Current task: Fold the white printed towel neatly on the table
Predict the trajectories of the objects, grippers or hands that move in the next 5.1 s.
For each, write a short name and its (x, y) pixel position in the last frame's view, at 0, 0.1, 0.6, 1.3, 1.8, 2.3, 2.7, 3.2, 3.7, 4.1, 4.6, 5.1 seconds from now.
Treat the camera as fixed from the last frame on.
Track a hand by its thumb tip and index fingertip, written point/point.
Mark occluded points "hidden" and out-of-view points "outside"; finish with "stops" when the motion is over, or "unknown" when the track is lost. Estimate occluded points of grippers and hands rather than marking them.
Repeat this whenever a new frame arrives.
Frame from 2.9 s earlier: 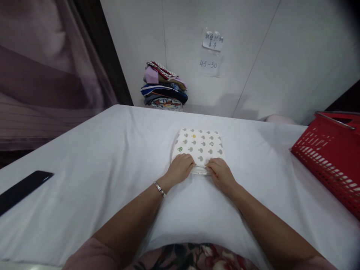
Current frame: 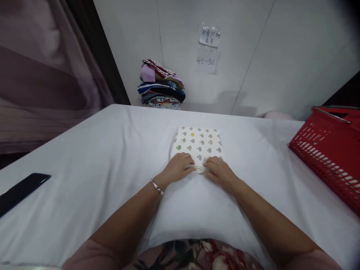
left hand: (195, 168)/(194, 167) (195, 170)/(194, 167) (195, 169)/(194, 167) (193, 167)/(194, 167) (192, 169)/(193, 168) (180, 168)/(182, 168) (172, 169)/(177, 166) (171, 170)/(177, 166) (193, 170)/(194, 169) (192, 170)/(192, 170) stops
right hand: (204, 172)/(204, 170) (205, 171)/(204, 169) (205, 169)/(203, 169) (206, 167)/(205, 169) (203, 170)/(202, 167) (205, 169)/(200, 168) (205, 169)/(200, 168) (205, 169)/(200, 168) (205, 169)/(200, 168) (209, 165)/(215, 173) (221, 154)/(221, 157) (223, 143)/(221, 145)

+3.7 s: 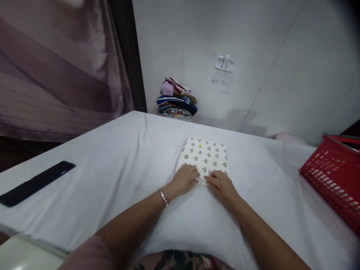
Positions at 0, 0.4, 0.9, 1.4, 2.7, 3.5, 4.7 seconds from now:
right hand: (209, 181)/(204, 179) (214, 178)/(219, 187) (227, 168)/(226, 171) (229, 158)/(228, 159) (222, 143)/(221, 142) (182, 148)/(184, 141) (207, 178)/(205, 166)

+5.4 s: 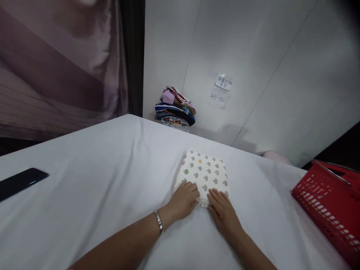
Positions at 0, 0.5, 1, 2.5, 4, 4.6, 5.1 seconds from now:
left hand: (196, 201)/(197, 201) (196, 200)/(193, 198) (193, 197)/(191, 195) (194, 196)/(192, 196) (195, 192)/(191, 197) (196, 197)/(192, 198) (196, 198)/(193, 198)

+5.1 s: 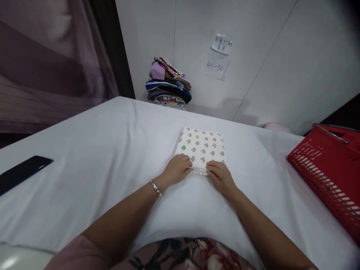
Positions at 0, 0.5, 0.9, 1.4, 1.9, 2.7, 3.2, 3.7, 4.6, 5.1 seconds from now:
left hand: (193, 168)/(190, 169) (195, 168)/(196, 168) (195, 166)/(195, 170) (196, 169)/(194, 171) (192, 165)/(187, 169) (182, 166)/(176, 166) (178, 169)/(175, 166) (174, 168)/(176, 165) (173, 169)/(172, 167) (175, 168)/(179, 163)
right hand: (209, 172)/(205, 168) (207, 170)/(204, 167) (208, 169)/(205, 167) (208, 171)/(203, 168) (207, 172)/(202, 169) (217, 173)/(215, 171) (216, 174)/(216, 173) (217, 174)/(216, 172) (218, 174)/(220, 173) (218, 173)/(221, 173)

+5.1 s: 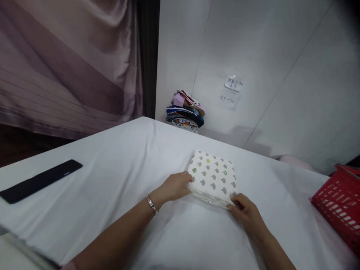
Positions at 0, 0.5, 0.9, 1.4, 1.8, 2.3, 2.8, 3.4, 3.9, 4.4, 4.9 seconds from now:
left hand: (186, 190)/(190, 186) (186, 191)/(187, 190) (186, 190)/(188, 189) (191, 190)/(192, 190) (193, 190)/(192, 191) (194, 190)/(194, 192) (193, 187)/(191, 193) (193, 190)/(191, 191) (192, 190)/(189, 193) (192, 191)/(190, 192) (195, 187)/(187, 190)
right hand: (230, 204)/(233, 205) (229, 204)/(233, 205) (230, 205)/(233, 205) (227, 206)/(223, 198) (226, 206)/(223, 198) (226, 206)/(223, 198) (226, 205)/(223, 198) (226, 206)/(223, 198) (225, 205)/(223, 198) (208, 201)/(203, 195) (203, 198)/(198, 193)

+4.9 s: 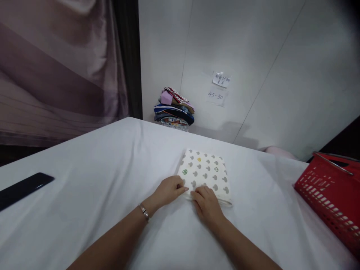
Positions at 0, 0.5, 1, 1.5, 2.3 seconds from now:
white printed towel: (203, 176) (203, 175) (202, 176) (213, 183) (213, 181)
left hand: (187, 188)/(179, 193) (179, 175)/(174, 178) (186, 167)/(178, 162) (194, 180)/(183, 170) (182, 160)/(186, 158)
right hand: (196, 199)/(190, 194) (210, 193)/(204, 189) (219, 177)/(224, 167) (228, 174)/(226, 166) (198, 203)/(194, 186)

